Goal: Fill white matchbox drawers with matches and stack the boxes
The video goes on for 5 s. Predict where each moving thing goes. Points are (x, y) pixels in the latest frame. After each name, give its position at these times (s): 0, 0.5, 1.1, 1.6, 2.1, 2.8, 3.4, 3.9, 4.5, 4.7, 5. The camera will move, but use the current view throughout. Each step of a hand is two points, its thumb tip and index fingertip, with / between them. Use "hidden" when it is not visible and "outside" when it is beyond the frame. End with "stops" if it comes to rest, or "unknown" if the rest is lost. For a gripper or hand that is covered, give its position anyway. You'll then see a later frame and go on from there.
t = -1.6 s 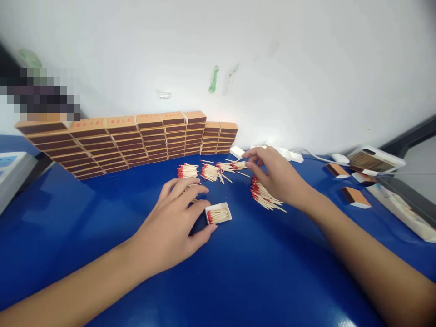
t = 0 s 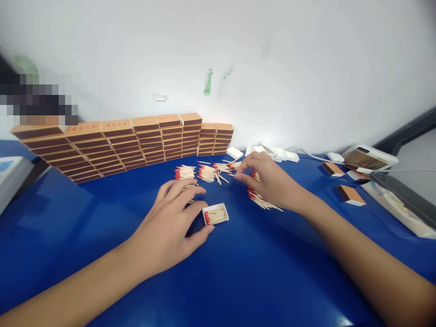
red-tipped wooden match: (231, 174) (212, 210) hidden hidden hidden hidden hidden hidden hidden hidden hidden
red-tipped wooden match: hidden hidden (218, 178) (213, 210) hidden hidden hidden hidden hidden hidden hidden
red-tipped wooden match: (224, 179) (224, 179) (224, 179) (224, 179) (219, 176) (226, 197) (212, 213) hidden hidden hidden hidden
red-tipped wooden match: hidden hidden hidden hidden hidden (227, 176) (227, 176) (223, 177) (225, 188) (224, 211) (220, 215)
right hand: (236, 176)/(238, 180) (219, 206)/(219, 208) (222, 181)/(227, 187) (221, 208)/(223, 211) (220, 178)/(229, 180) (234, 196)/(238, 204) (215, 212)/(217, 214) (231, 179)/(233, 182) (234, 189)/(240, 195) (233, 208)/(239, 214) (227, 210)/(233, 217)

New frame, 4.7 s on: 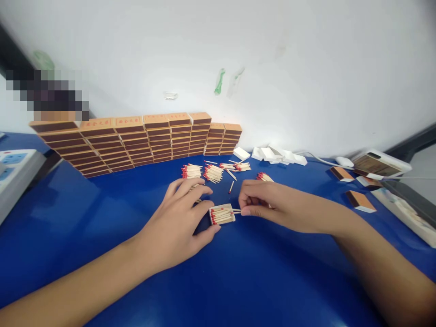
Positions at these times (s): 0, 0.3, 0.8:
right hand: (242, 208)/(247, 215) (236, 210)/(241, 217) (233, 209)/(238, 215)

